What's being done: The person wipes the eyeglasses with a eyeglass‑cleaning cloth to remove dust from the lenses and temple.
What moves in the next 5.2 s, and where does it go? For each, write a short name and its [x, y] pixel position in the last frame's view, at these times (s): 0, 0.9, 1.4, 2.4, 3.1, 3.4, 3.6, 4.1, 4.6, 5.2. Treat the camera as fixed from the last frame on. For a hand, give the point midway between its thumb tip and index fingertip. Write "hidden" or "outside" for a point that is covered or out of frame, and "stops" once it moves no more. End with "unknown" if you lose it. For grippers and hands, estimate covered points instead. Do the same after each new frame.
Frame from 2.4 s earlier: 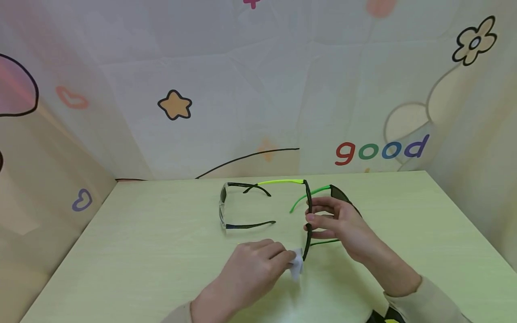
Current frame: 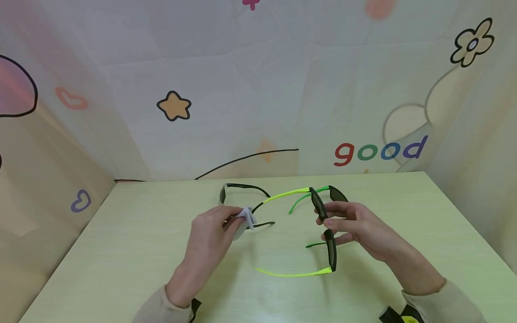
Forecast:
white cleaning cloth: [245, 220] [252, 215] [267, 214] [266, 212] [256, 212] [262, 213] [268, 214] [274, 219] [266, 218] [253, 219]
black sunglasses with neon yellow temples: [326, 226] [317, 231] [306, 237] [310, 233] [317, 227] [311, 233] [307, 237] [299, 247] [305, 238] [310, 229]
left hand: [247, 213] [254, 210] [266, 208] [263, 209] [255, 207] [260, 208] [266, 210] [273, 214] [263, 213] [251, 215]
right hand: [319, 213] [309, 220] [298, 226] [303, 223] [310, 216] [303, 223] [298, 227] [291, 235] [296, 227] [303, 220]

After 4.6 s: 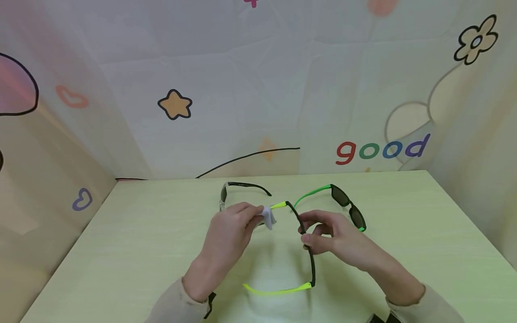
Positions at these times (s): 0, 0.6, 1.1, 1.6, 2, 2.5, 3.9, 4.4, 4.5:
white cleaning cloth: [267, 216] [254, 218] [257, 218] [267, 221] [270, 223] [254, 219] [252, 229] stops
black sunglasses with neon yellow temples: [306, 237] [311, 229] [309, 232] [298, 243] [299, 245] [307, 233] [305, 214] [308, 205] [309, 204]
left hand: [265, 212] [252, 214] [256, 214] [265, 216] [267, 217] [253, 217] [251, 226] stops
right hand: [298, 225] [304, 218] [301, 221] [290, 231] [291, 233] [300, 223] [301, 208] [306, 199] [307, 198]

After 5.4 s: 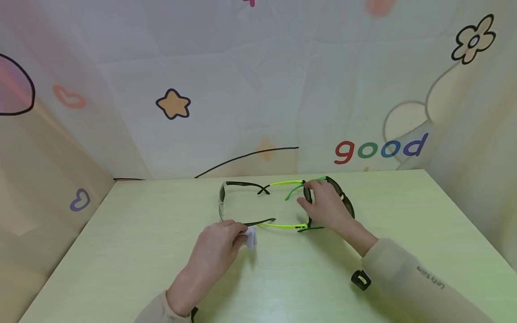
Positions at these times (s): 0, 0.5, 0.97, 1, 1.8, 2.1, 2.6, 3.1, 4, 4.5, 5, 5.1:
white cleaning cloth: [250, 237] [247, 241] [246, 252] [245, 253] [241, 262] [242, 266] [243, 271] [243, 271] [240, 256] [240, 236] [229, 218] [228, 215]
clear-framed sunglasses with blue lenses and black temples: [221, 203] [221, 203] [221, 203] [221, 203] [221, 203] [221, 203] [221, 204] [223, 203] [215, 187] [223, 181] [240, 182] [241, 184]
left hand: [249, 231] [246, 235] [245, 244] [245, 245] [242, 254] [242, 258] [242, 261] [243, 262] [241, 248] [241, 229] [232, 212] [230, 209]
right hand: [301, 192] [280, 211] [264, 219] [263, 220] [243, 222] [236, 222] [236, 225] [242, 221] [241, 195] [253, 193] [269, 196] [271, 196]

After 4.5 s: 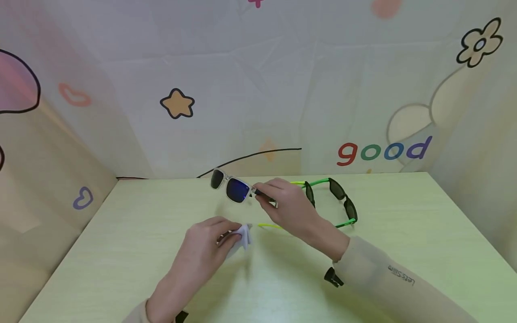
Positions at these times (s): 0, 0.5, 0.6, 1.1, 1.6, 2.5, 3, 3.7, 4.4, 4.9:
white cleaning cloth: [242, 236] [232, 218] [231, 215] [241, 205] [257, 205] [263, 204] [267, 207] [273, 209] [270, 206] [278, 214]
clear-framed sunglasses with blue lenses and black temples: [226, 181] [243, 183] [245, 184] [246, 193] [249, 182] [248, 190] [258, 191] [249, 197] [262, 191] [256, 198]
left hand: [244, 229] [235, 213] [233, 209] [240, 203] [259, 213] [268, 213] unknown
right hand: [256, 193] [272, 196] [274, 197] [275, 202] [278, 198] [284, 199] [293, 199] [291, 205] [298, 200] [295, 203]

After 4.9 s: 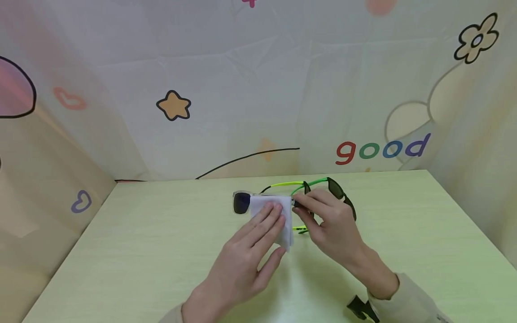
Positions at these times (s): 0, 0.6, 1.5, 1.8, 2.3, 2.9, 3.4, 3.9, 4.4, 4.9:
white cleaning cloth: [275, 215] [270, 210] [253, 197] [248, 194] [248, 194] [253, 198] [248, 193] [246, 194] [253, 199] [252, 197]
clear-framed sunglasses with blue lenses and black temples: [253, 199] [247, 196] [264, 194] stops
left hand: [283, 228] [277, 221] [257, 204] [251, 200] [250, 199] [257, 207] [249, 200] [250, 200] [259, 208] [254, 204]
right hand: [292, 203] [287, 208] [296, 202] [299, 201] stops

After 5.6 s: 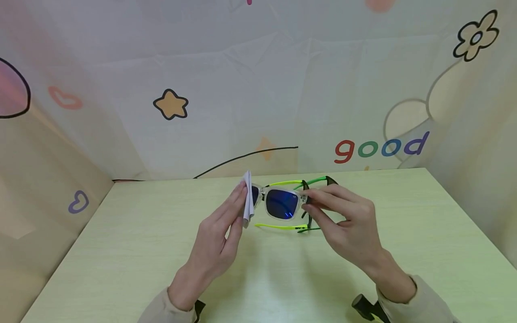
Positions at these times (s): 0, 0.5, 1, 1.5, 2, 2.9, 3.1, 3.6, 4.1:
white cleaning cloth: [248, 197] [251, 199] [250, 202] [251, 219] [248, 225] [252, 227] [254, 224] [258, 223] [261, 222]
clear-framed sunglasses with blue lenses and black temples: [263, 195] [263, 200] [258, 209] [258, 219] [259, 221] [264, 224] [263, 221] [265, 221] [265, 217]
left hand: [246, 199] [253, 203] [253, 204] [255, 211] [256, 216] [258, 221] [259, 219] [262, 218] [264, 220]
right hand: [300, 199] [298, 203] [292, 211] [289, 216] [291, 216] [293, 213] [297, 201] [292, 203] [292, 205]

